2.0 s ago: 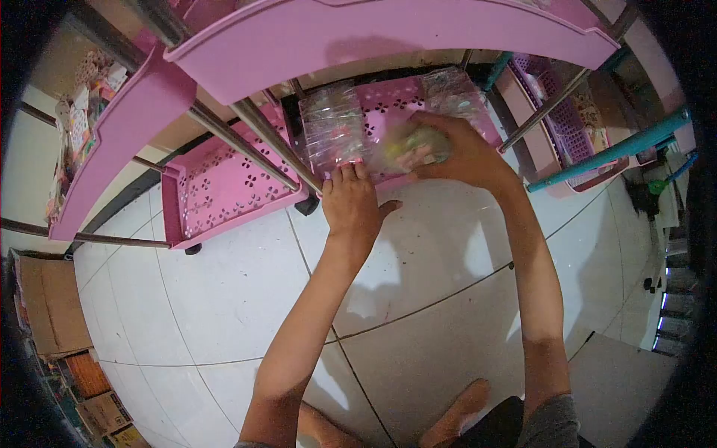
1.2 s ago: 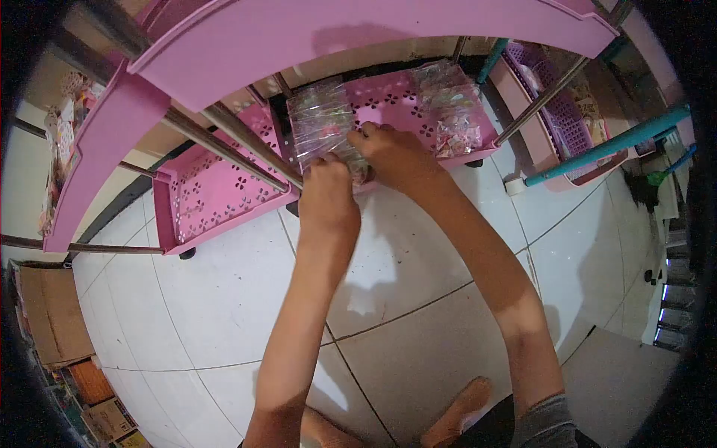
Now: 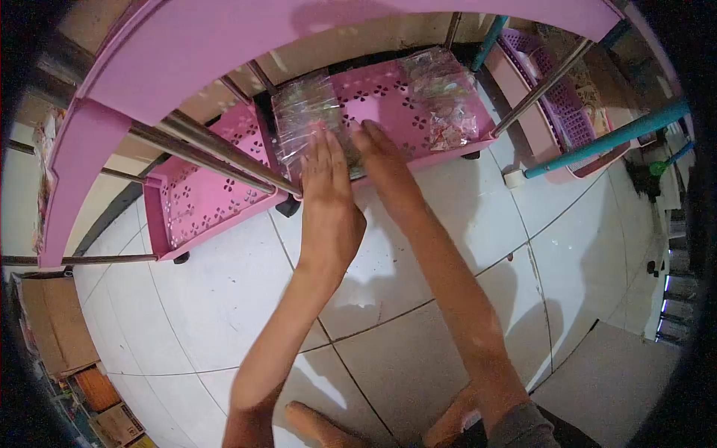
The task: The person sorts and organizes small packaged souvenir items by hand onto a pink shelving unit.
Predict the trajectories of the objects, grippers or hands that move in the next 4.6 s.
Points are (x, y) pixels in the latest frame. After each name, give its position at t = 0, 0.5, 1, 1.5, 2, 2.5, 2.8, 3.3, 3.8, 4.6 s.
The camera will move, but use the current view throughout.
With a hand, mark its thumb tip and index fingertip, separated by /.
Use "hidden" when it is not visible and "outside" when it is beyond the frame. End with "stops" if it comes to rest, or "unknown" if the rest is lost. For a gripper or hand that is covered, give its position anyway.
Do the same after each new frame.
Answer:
bundle of clear packets with green items: (350, 166) (327, 167) stops
white-header accessory packet: hidden hidden hidden outside outside (213, 302) (201, 282) (198, 271) (190, 270) (45, 263)
left hand: (328, 186)/(326, 142) (314, 207)/(272, 156) (315, 189)/(276, 148) (327, 256)/(272, 230) outside/(280, 394) unknown
right hand: (341, 141)/(358, 126) (330, 124)/(339, 101) (346, 73)/(341, 65) (383, 125)/(388, 105) unknown

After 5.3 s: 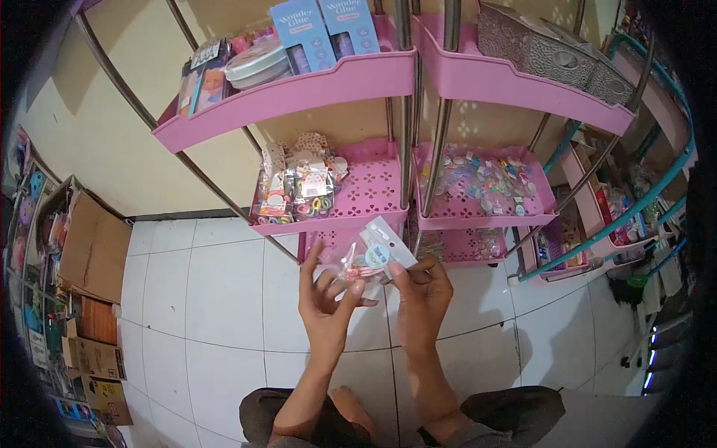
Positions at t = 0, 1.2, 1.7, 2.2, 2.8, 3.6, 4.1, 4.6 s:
white-header packet with pink clips: (373, 255) (398, 300) (396, 286) (396, 283) (399, 286) (400, 292) (405, 286) (357, 183)
pink clip packet with blue round label: hidden hidden hidden hidden hidden (494, 188) (502, 196) (517, 235)
left hand: (360, 285)/(317, 245) (413, 303)/(412, 293) (405, 292)/(412, 275) (411, 286)/(412, 273) (411, 291)/(416, 275) (411, 295)/(413, 282) (416, 291)/(423, 277) (357, 184)/(352, 175)
right hand: (397, 269)/(407, 270) (465, 264)/(462, 247) (514, 176)/(521, 162) (461, 201)/(462, 187) (502, 191)/(497, 170) (482, 192)/(488, 183) (504, 193)/(507, 192) (522, 248)/(539, 237)

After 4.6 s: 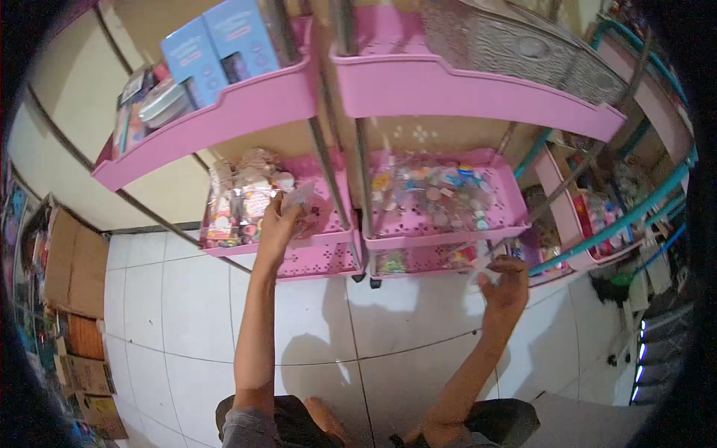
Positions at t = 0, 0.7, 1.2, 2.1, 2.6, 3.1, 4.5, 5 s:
white-header packet with pink clips: (297, 204) (322, 216) stops
pink clip packet with blue round label: (473, 260) (455, 317) (362, 316) (334, 289) (336, 291) hidden hidden hidden
clip packet with purple round label: hidden hidden (466, 210) (440, 220) (378, 273) (345, 293) (319, 295) hidden
red clip packet with pink round label: hidden hidden hidden hidden hidden hidden (356, 295) (319, 305)
left hand: (295, 206)/(293, 194) (350, 246)/(327, 218) (357, 316)/(372, 318) (330, 288)/(334, 275) (325, 293)/(338, 276) (342, 301)/(342, 279) (311, 302)/(326, 284) (335, 310)/(322, 286)
right hand: (478, 275)/(500, 262) (466, 322)/(475, 288) (472, 215)/(474, 192) (453, 210)/(447, 206) (394, 264)/(388, 249) (370, 282)/(375, 273) (380, 315)/(384, 315) (361, 324)/(359, 320)

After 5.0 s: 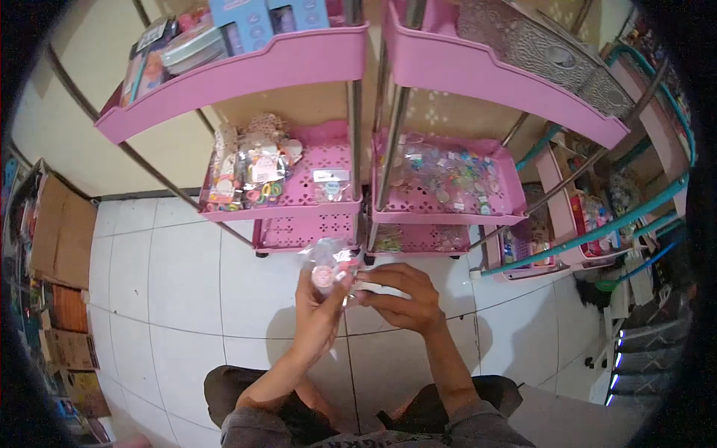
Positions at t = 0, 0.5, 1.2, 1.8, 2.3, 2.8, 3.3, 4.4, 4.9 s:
red clip packet with pink round label: (332, 272) (344, 268) (352, 269) (359, 269) (343, 271) hidden hidden hidden hidden
yellow clip packet: hidden (400, 160) (449, 182) (473, 187) (372, 256) (346, 259) (353, 277) (356, 282) (346, 285)
pale clip packet with white label: hidden hidden hidden hidden hidden hidden (469, 185) (392, 279) (368, 306)
left hand: (348, 278)/(334, 254) (354, 277)/(346, 253) (361, 279)/(356, 255) (364, 277)/(361, 255) (348, 274)/(354, 252) (346, 279)/(346, 255) (367, 288)/(362, 268) (361, 304)/(368, 277) (362, 292)/(363, 278)
right hand: (372, 294)/(372, 289) (405, 169)/(417, 156) (468, 183)/(468, 167) (487, 181)/(491, 168) (402, 230)/(405, 211) (390, 264)/(391, 256) (473, 189)/(481, 174) (411, 261)/(413, 249) (368, 278)/(357, 244)

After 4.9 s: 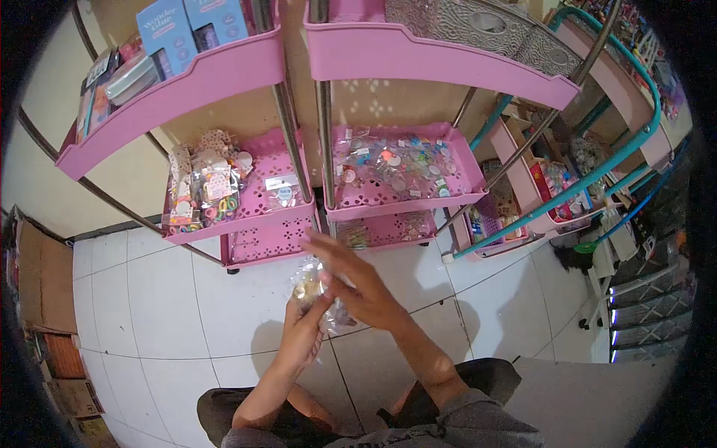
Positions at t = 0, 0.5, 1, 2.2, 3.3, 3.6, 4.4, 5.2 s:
yellow clip packet: (307, 287) (297, 287) (298, 285) (294, 285) (290, 296) (273, 296) (249, 298) (270, 296)
pale clip packet with white label: (333, 305) (323, 300) (322, 297) (316, 294) hidden hidden hidden hidden
packet with red clip on pale pink card: hidden (359, 178) (368, 164) (361, 276) (312, 294) (293, 293) (265, 293) (289, 292)
white-header packet with blue round label: hidden hidden hidden hidden (363, 182) (365, 162) (269, 194) (269, 194)
left hand: (323, 292)/(324, 278) (316, 286)/(315, 275) (317, 285)/(317, 275) (313, 290)/(311, 275) (312, 292)/(312, 281) (294, 292)/(293, 281) (260, 288)/(263, 280) (286, 289)/(290, 281)
right hand: (323, 276)/(307, 244) (353, 178)/(362, 162) (379, 172)/(383, 166) (376, 268)/(385, 257) (361, 183)/(372, 172) (371, 185)/(378, 171) (351, 201)/(354, 187) (361, 180)/(369, 147)

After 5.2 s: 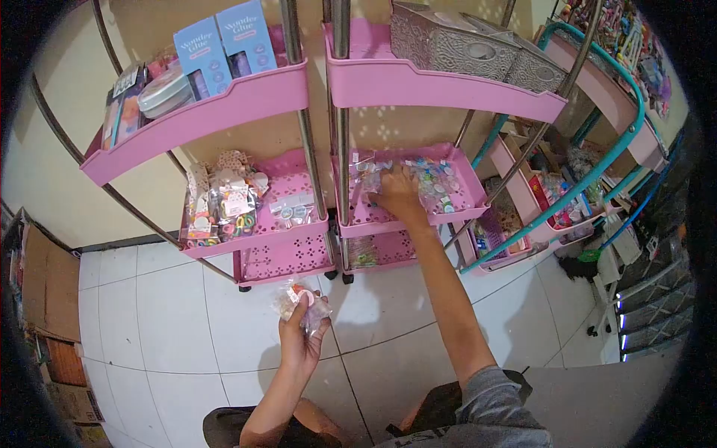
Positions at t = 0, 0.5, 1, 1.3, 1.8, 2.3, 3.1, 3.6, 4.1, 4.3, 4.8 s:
yellow clip packet: (288, 305) (291, 302) (312, 303) (310, 303) (322, 311) hidden hidden hidden hidden hidden hidden
packet with red clip on pale pink card: (306, 301) (311, 300) (334, 301) (332, 301) (342, 310) hidden hidden hidden hidden hidden hidden
blue flower clip packet: (378, 185) (372, 191) (374, 253) (347, 285) (342, 326) (383, 311) (483, 279) (428, 245) (421, 244) (420, 244) (429, 246)
left hand: (303, 298)/(307, 291) (308, 296)/(308, 288) (333, 308)/(331, 293) (320, 313)/(330, 293) (340, 315)/(337, 302) (379, 317)/(369, 303) (403, 251)/(400, 244) (413, 246)/(411, 242) (408, 246)/(406, 241) (413, 253)/(407, 238) (418, 224)/(426, 226)
right hand: (371, 199)/(378, 168) (371, 200)/(376, 183) (393, 247)/(398, 222) (363, 276)/(362, 248) (352, 321)/(353, 290) (386, 324)/(387, 304) (475, 286)/(492, 272) (439, 259)/(440, 241) (429, 249)/(428, 239) (429, 244)/(432, 235) (427, 263)/(429, 247)

